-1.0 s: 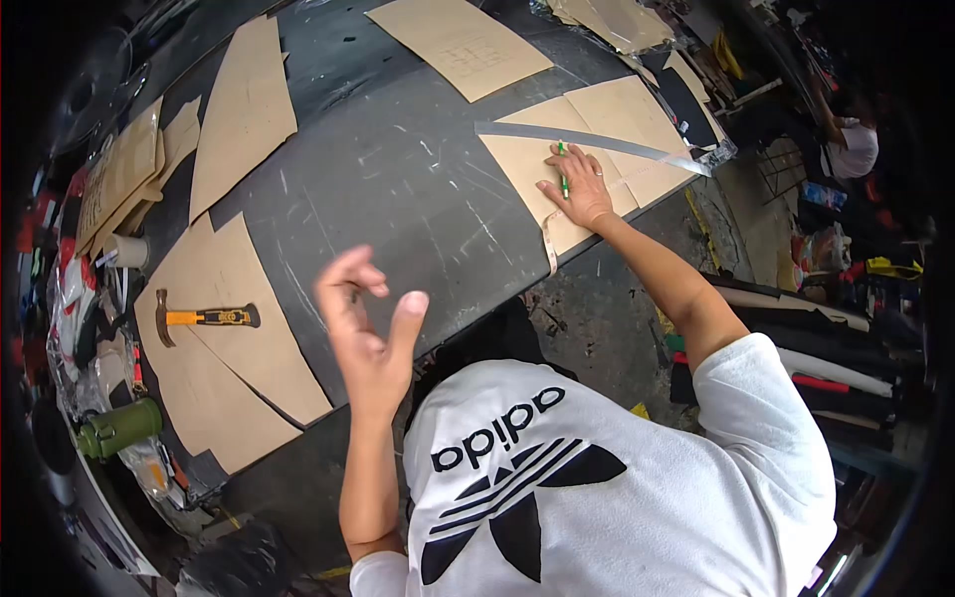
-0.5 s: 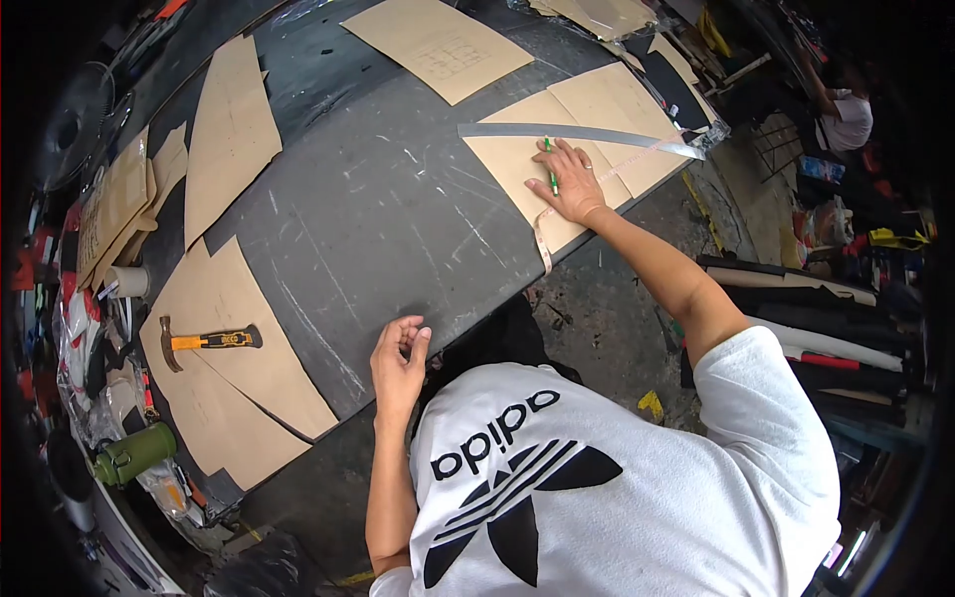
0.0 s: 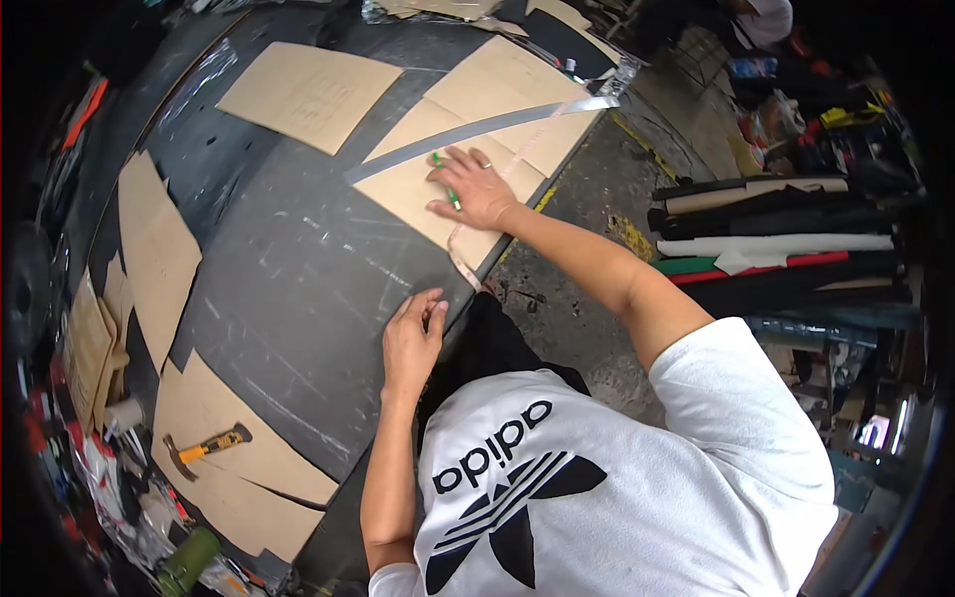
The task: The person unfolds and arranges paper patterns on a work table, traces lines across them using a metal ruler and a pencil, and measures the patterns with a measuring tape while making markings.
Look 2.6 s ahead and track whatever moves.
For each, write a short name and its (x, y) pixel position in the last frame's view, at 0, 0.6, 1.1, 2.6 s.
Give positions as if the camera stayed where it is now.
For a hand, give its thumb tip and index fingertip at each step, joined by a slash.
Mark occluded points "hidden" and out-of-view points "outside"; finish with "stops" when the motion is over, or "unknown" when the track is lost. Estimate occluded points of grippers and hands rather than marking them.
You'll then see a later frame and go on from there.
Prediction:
green pencil: (446, 182) (443, 186) (443, 185) (460, 234)
pale pink measuring tape: (512, 164) (512, 164) (518, 156) (528, 244)
left hand: (441, 306)/(433, 290) (474, 246)/(438, 225) (470, 245)/(434, 223) (406, 254)/(402, 238)
right hand: (432, 207)/(434, 176) (434, 203)/(435, 176) (437, 201)/(436, 179) (431, 255)/(417, 249)

